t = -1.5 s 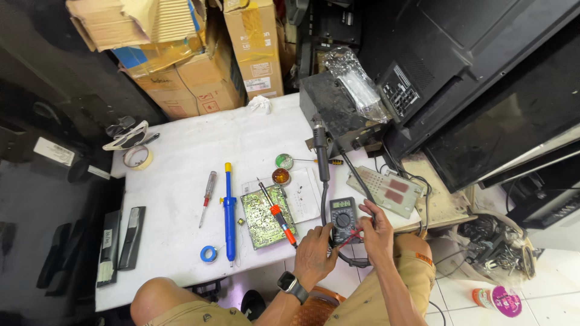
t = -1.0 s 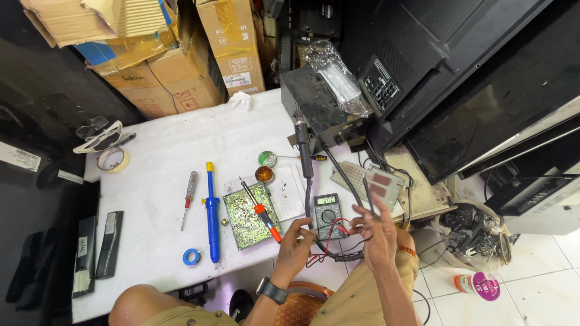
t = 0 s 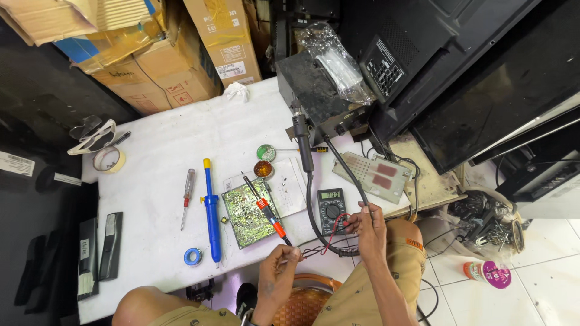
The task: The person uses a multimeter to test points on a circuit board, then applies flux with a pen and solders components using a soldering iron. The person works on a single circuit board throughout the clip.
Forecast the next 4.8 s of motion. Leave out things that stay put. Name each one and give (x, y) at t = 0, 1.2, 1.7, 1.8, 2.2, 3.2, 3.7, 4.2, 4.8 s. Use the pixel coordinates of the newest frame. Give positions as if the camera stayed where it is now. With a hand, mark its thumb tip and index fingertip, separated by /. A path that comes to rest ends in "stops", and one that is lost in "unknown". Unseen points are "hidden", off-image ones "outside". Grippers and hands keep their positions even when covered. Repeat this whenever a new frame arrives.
red test probe with lead: hidden (330, 254) (202, 275) (222, 240) (276, 219) (285, 213) stops
black test probe with lead: (366, 216) hidden (351, 224) (343, 227) (304, 205) stops
left hand: (298, 252)/(303, 257) (312, 272)/(314, 261) (200, 253)/(199, 235) (207, 247)/(214, 225) (280, 212)/(282, 203) (284, 214)/(284, 203) (283, 214)/(284, 203) (284, 224)/(284, 203) (281, 219)/(285, 205)
right hand: (366, 209)/(358, 205) (349, 223)/(343, 223) (355, 225)/(352, 222) (341, 229)/(338, 214) (305, 209)/(300, 198) (301, 206)/(297, 199) stops

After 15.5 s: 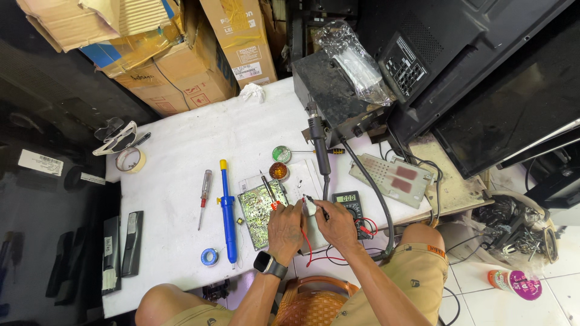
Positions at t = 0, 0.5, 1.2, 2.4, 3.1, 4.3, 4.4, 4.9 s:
red test probe with lead: (302, 214) (303, 214) (302, 214) (289, 202) (298, 230) (293, 232) (293, 231) (302, 230)
black test probe with lead: (318, 206) (319, 207) (318, 207) (325, 236) (322, 245) (319, 250) (316, 249) (326, 248)
left hand: (302, 217)/(301, 205) (303, 217)/(302, 204) (301, 216)/(301, 201) (294, 202)/(296, 198) (308, 220)/(320, 220) (298, 225)/(308, 214) (297, 224)/(307, 213) (308, 221)/(316, 207)
right hand: (319, 208)/(315, 204) (320, 209)/(315, 204) (318, 209)/(314, 204) (321, 246)/(321, 235) (323, 255)/(322, 242) (332, 253)/(321, 236) (333, 245)/(325, 232) (361, 229)/(359, 218)

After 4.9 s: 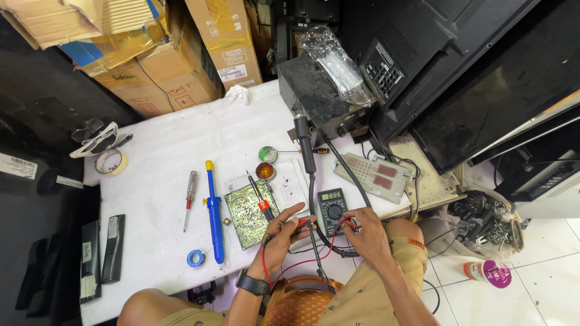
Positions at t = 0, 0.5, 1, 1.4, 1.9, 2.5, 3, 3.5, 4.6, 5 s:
red test probe with lead: (291, 227) (292, 229) (289, 229) (293, 230) (292, 230) (289, 226) (269, 224) (272, 221) (283, 213) (284, 212)
black test probe with lead: (314, 244) (315, 245) (313, 246) (316, 247) (314, 247) (311, 243) (295, 237) (297, 233) (304, 213) (303, 210)
left hand: (296, 218)/(304, 205) (297, 220)/(303, 205) (294, 221)/(300, 205) (298, 223)/(304, 206) (299, 222)/(304, 206) (293, 218)/(299, 202) (272, 215)/(274, 200) (275, 212)/(277, 197) (291, 205)/(289, 198) (288, 206)/(288, 202)
right hand: (347, 225)/(345, 215) (346, 229)/(344, 210) (334, 210)/(346, 218) (336, 207)/(344, 220) (335, 223)/(342, 214) (336, 219)/(338, 211) (337, 218)/(336, 208) (337, 216)/(335, 206) (297, 206)/(297, 200) (297, 205)/(296, 200)

